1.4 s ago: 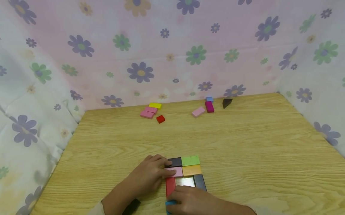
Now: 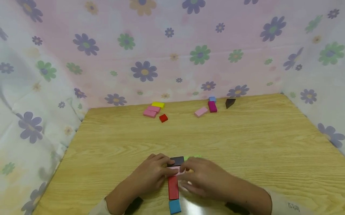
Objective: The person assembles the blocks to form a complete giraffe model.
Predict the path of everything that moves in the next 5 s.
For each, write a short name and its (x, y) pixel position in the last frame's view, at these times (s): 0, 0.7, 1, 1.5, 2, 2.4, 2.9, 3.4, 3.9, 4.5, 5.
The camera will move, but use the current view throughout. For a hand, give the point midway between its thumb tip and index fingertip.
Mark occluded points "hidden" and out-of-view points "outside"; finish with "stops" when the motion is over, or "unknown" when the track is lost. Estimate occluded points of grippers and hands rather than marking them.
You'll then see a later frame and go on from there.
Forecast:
red square block: (163, 118) (163, 118) (163, 118) (165, 119) (171, 123) (179, 124) (191, 127) (200, 143) (203, 175) (206, 201) (208, 206)
right hand: (182, 183) (178, 124) (171, 120) (168, 120) (176, 124) (183, 126) (194, 130) (204, 145) (204, 177) (206, 201) (207, 209)

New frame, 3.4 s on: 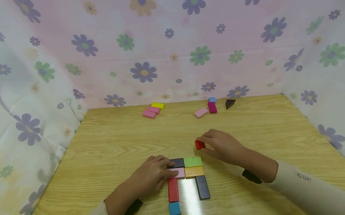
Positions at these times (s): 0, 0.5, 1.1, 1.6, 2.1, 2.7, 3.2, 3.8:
red square block: (200, 145) (203, 177) (206, 204) (208, 208) (209, 208) stops
right hand: (204, 147) (204, 179) (206, 203) (207, 212) (206, 210) (207, 135) (202, 116) (202, 116)

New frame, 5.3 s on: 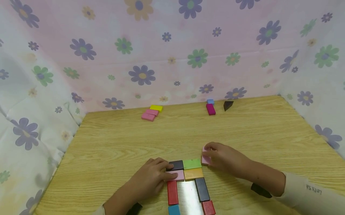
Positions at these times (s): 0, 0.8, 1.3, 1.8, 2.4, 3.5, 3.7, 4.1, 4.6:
magenta rectangular block: (211, 109) (211, 109) (211, 109) (211, 109) (209, 109) (209, 123) (208, 131) (206, 140) (206, 143)
right hand: (209, 160) (209, 165) (209, 142) (214, 117) (213, 109) (213, 124) (211, 131) (209, 141) (210, 142)

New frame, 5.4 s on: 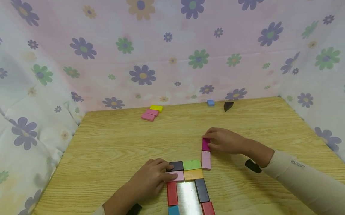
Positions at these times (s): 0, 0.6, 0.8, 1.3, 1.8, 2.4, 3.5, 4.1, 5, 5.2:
pink rectangular block: (148, 117) (148, 117) (148, 117) (148, 117) (146, 116) (149, 121) (166, 123) (180, 118) (205, 121) (206, 125)
right hand: (209, 142) (189, 122) (179, 119) (163, 118) (154, 121) (157, 125) (169, 125) (184, 120) (207, 123) (208, 124)

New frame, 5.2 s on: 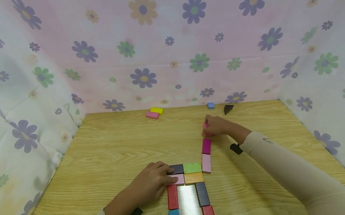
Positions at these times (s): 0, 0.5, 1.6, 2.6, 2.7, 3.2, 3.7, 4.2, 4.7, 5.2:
pink rectangular block: (153, 115) (153, 115) (153, 115) (153, 115) (153, 115) (150, 114) (151, 115) (156, 120) (164, 122) (178, 116)
right hand: (208, 127) (209, 129) (209, 129) (171, 118) (166, 119) (156, 119) (156, 121) (162, 124) (168, 123) (181, 116)

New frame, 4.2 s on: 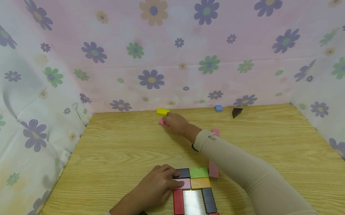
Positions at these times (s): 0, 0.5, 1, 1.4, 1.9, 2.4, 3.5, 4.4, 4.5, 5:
pink rectangular block: (163, 122) (171, 124) (185, 118) (205, 114) (215, 120) (215, 122) stops
right hand: (168, 126) (174, 125) (188, 119) (207, 116) (219, 118) (219, 119) (221, 111) (222, 110) (222, 110) (222, 113)

